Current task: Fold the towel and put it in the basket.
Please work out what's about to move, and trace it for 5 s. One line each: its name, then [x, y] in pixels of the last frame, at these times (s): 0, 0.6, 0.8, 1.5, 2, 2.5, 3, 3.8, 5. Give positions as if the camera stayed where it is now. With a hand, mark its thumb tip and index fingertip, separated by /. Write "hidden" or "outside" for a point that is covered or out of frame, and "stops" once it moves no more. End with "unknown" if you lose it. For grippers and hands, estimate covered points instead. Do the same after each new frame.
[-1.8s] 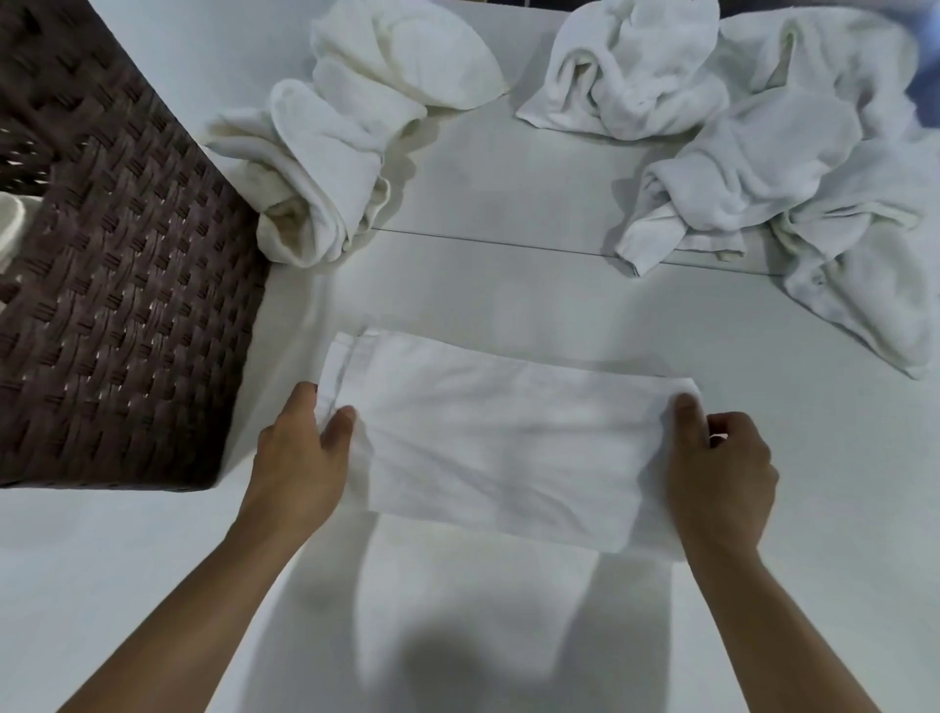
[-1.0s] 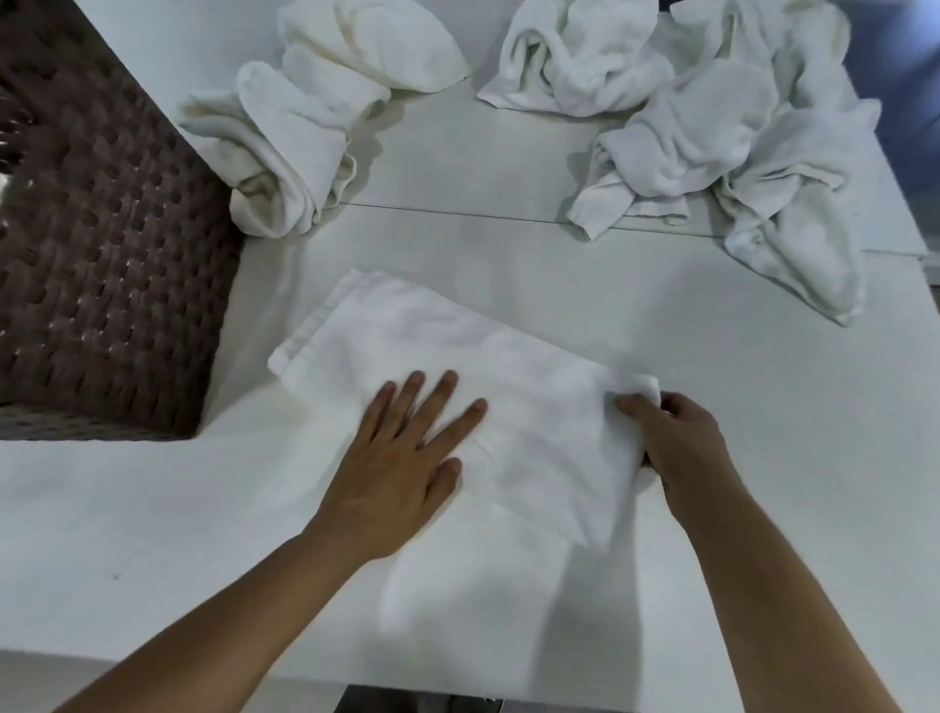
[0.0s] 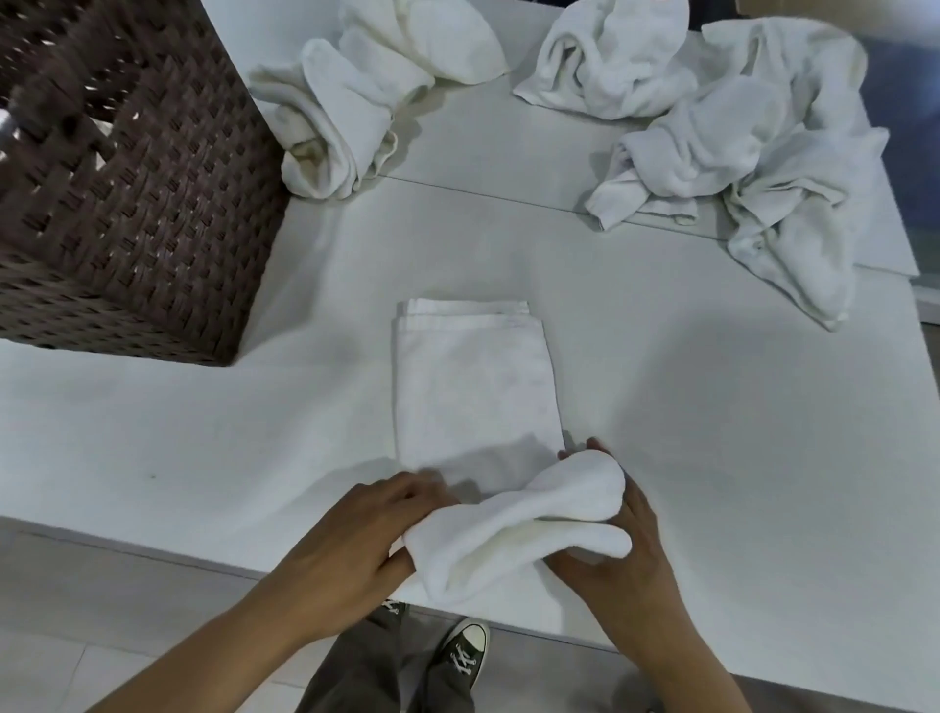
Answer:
white towel: [492, 456] [478, 385] [479, 389] [486, 394] [476, 497] [456, 476] [143, 225] outside [122, 156]
left hand: [435, 539]/[474, 507] [417, 410]/[395, 455] [418, 389]/[398, 414] [435, 419]/[426, 365] [407, 505]/[377, 450] [329, 480]/[318, 400] outside outside [37, 176]/[75, 153]
right hand: [536, 545]/[560, 454] [521, 376]/[529, 386] [530, 369]/[545, 399] [540, 401]/[553, 363] [533, 503]/[551, 496] [559, 455]/[575, 415] [238, 168]/[289, 118] outside [59, 147]/[103, 107]

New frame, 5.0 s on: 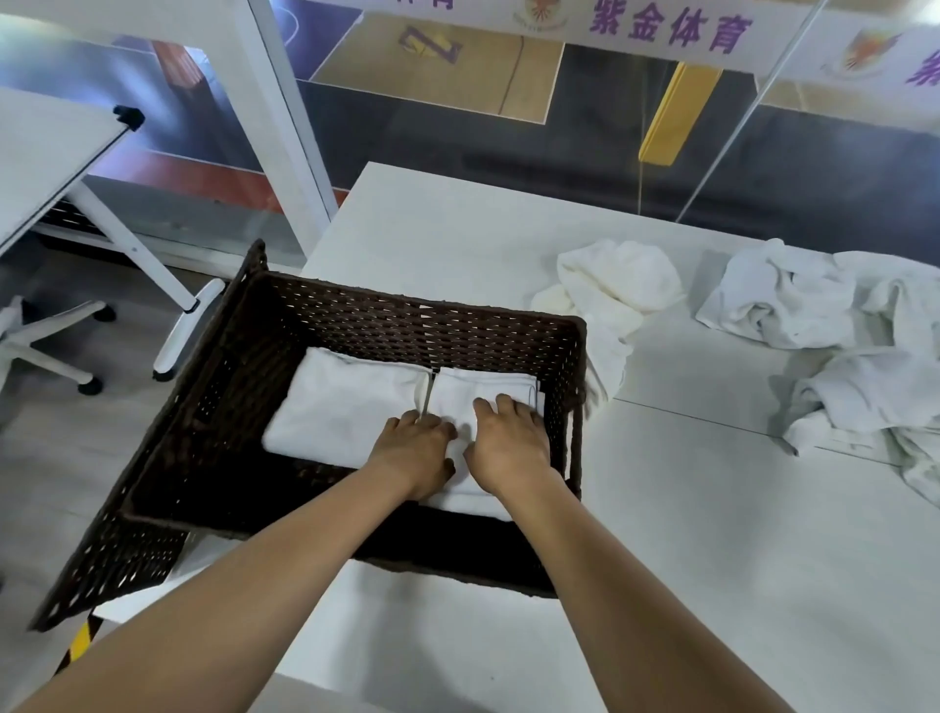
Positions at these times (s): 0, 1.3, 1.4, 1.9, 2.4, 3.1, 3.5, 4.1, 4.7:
cream towel: [599, 353] [599, 353] [599, 353] [591, 364] [661, 476] [775, 599] [855, 674] outside outside
left hand: [451, 459]/[453, 426] [688, 439]/[687, 409] [679, 418]/[676, 389] [616, 396]/[600, 342] [683, 504]/[657, 463] [748, 531]/[723, 544] outside/[899, 624] outside/[831, 677] [864, 708]/[824, 702]
right hand: [477, 445]/[484, 401] [754, 435]/[757, 387] [755, 422]/[754, 377] [742, 423]/[731, 388] [708, 489]/[688, 452] [843, 561]/[851, 560] [900, 654]/[934, 589] outside outside

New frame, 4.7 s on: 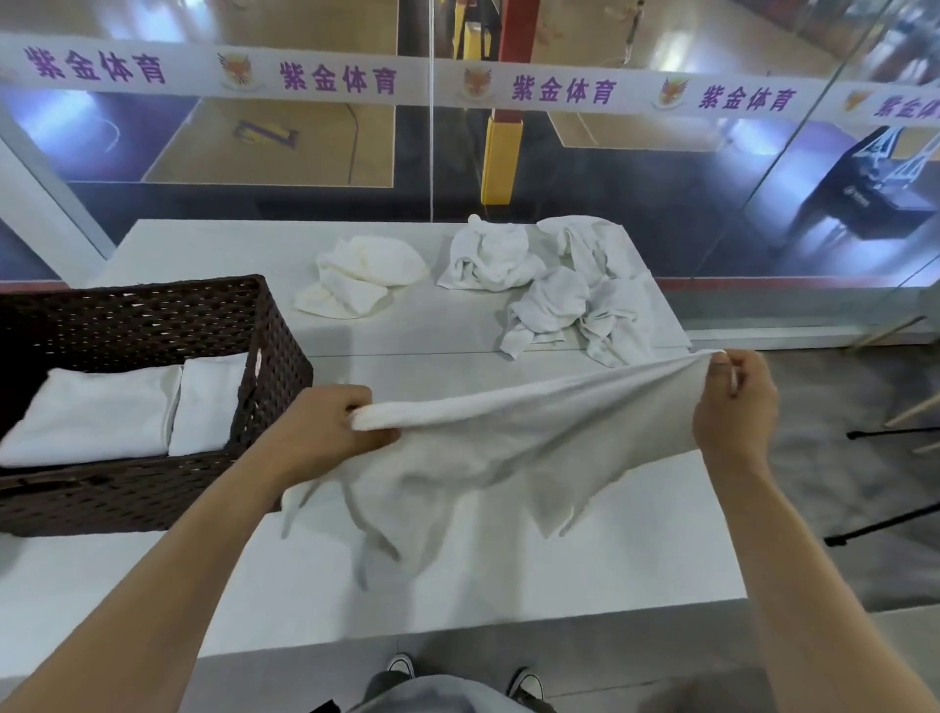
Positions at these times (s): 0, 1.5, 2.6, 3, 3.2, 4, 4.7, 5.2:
cream towel: [492, 448] [519, 472] [510, 426] [518, 429] [522, 436] [540, 420] [457, 400] [420, 397]
left hand: [398, 436]/[361, 436] [422, 473]/[401, 443] [453, 418]/[440, 396] [628, 553]/[619, 541] [637, 592]/[628, 554] [600, 512]/[605, 529] [373, 447]/[385, 469] [319, 437]/[329, 450]
right hand: [730, 360]/[714, 364] [605, 458]/[618, 428] [610, 466]/[628, 440] [641, 462]/[638, 441] [667, 447]/[665, 423] [667, 402]/[668, 393] [492, 300]/[487, 305] [412, 292]/[411, 296]

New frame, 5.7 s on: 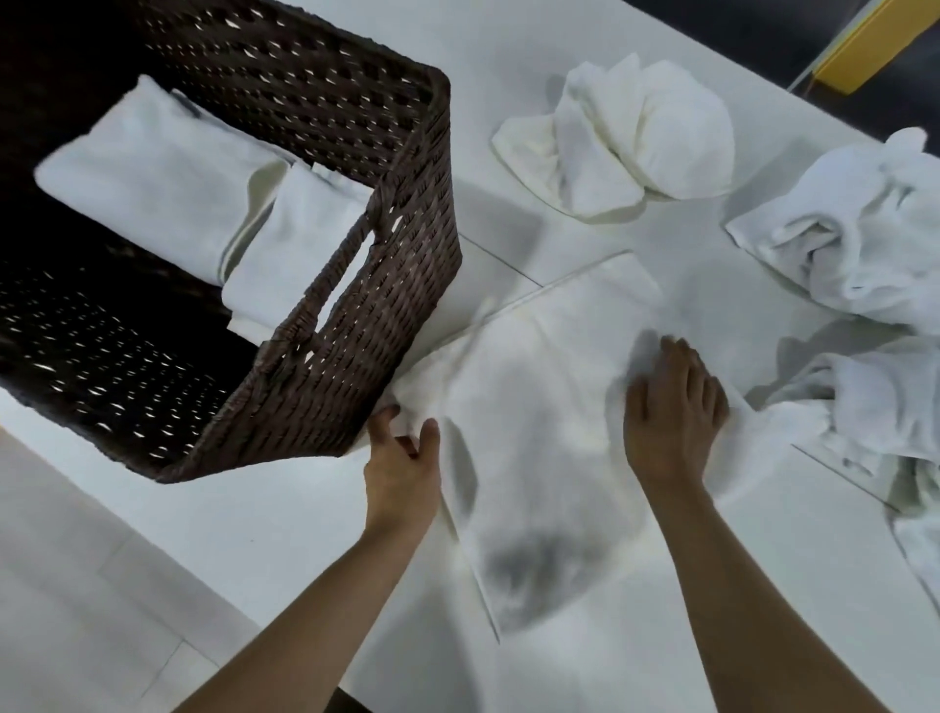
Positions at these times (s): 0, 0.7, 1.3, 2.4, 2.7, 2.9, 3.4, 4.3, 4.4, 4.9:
cream towel: [551, 434] [584, 491] [575, 569] [603, 626] [579, 658] [578, 624] [584, 605] [579, 565] [575, 559] [574, 581]
left hand: [430, 422]/[401, 408] [436, 435]/[418, 394] [407, 602]/[404, 552] [421, 625]/[426, 620] [463, 543]/[443, 552] [493, 494]/[464, 515] [501, 497]/[492, 466] [550, 531]/[565, 484] [536, 524]/[561, 488] [514, 681]/[545, 620]
right hand: [642, 383]/[672, 347] [656, 476]/[691, 434] [646, 706]/[660, 672] outside [747, 700]/outside [745, 650]/[736, 704] [737, 626]/[738, 636] [680, 615]/[709, 588] [670, 622]/[708, 608] [678, 668]/[696, 649]

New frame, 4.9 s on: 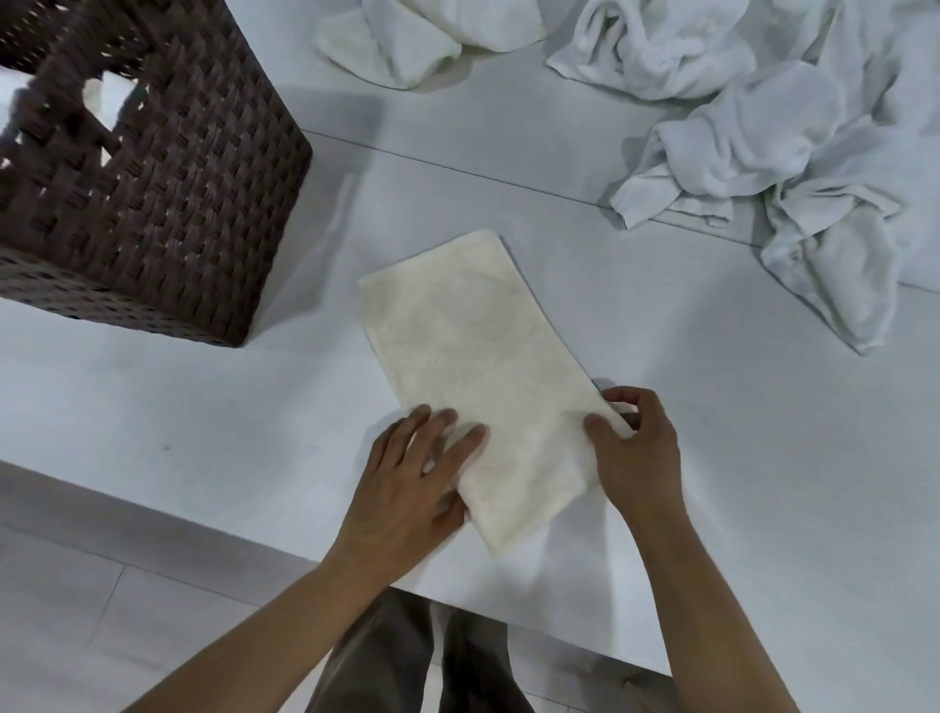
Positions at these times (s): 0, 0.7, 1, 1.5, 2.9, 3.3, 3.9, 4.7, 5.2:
cream towel: [485, 382] [491, 408] [490, 407] [488, 407] [500, 434] [360, 289] outside outside outside
left hand: [460, 496]/[470, 428] [430, 468]/[453, 429] [423, 455]/[441, 424] [419, 388]/[380, 446] [406, 405]/[411, 421] [168, 249]/[186, 264] outside outside outside
right hand: [595, 419]/[606, 397] [596, 479]/[597, 403] [561, 467]/[564, 416] [553, 398]/[545, 404] [576, 408]/[578, 444] [479, 235]/[505, 206] outside outside/[50, 62] outside

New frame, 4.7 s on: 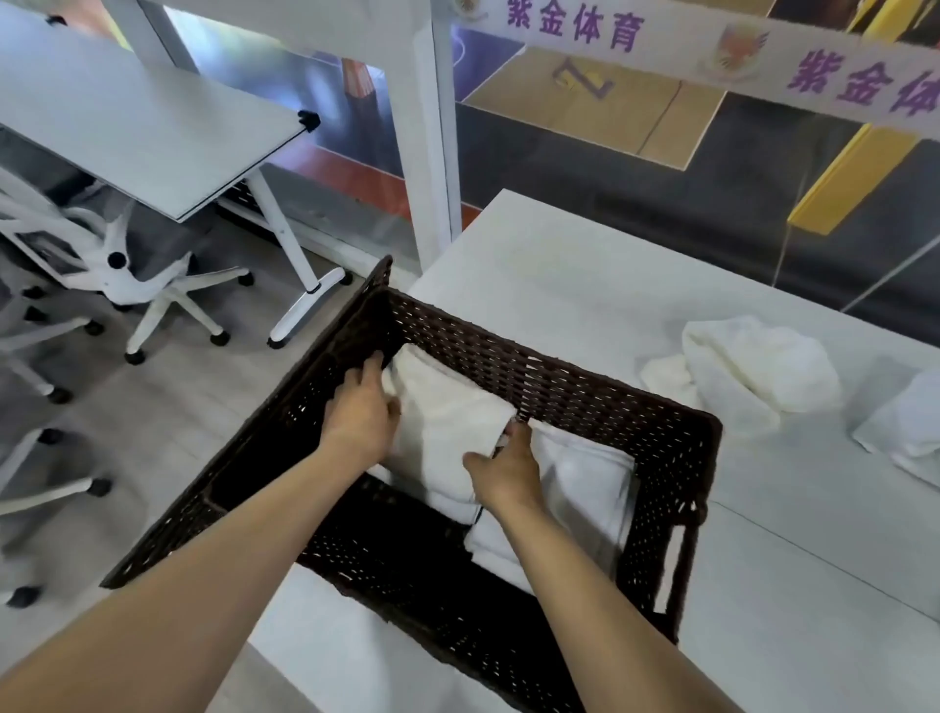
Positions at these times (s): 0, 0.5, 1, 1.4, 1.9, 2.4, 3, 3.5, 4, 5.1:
cream towel: [746, 375] [746, 375] [746, 375] [746, 375] [746, 375] [746, 375] [749, 371] [769, 490] outside outside
left hand: [394, 405]/[377, 361] [419, 432]/[424, 394] [421, 469]/[428, 430] [561, 548]/[572, 496] [856, 643]/[850, 587] [817, 591]/[822, 560] [765, 568]/[768, 543] [757, 655]/[752, 631] outside outside
right hand: [472, 454]/[504, 421] [466, 470]/[485, 399] [486, 479]/[503, 430] [607, 542]/[646, 471] [898, 660]/[939, 593] [853, 544]/[858, 499] [742, 435]/[733, 401] [769, 579]/[749, 550] outside outside

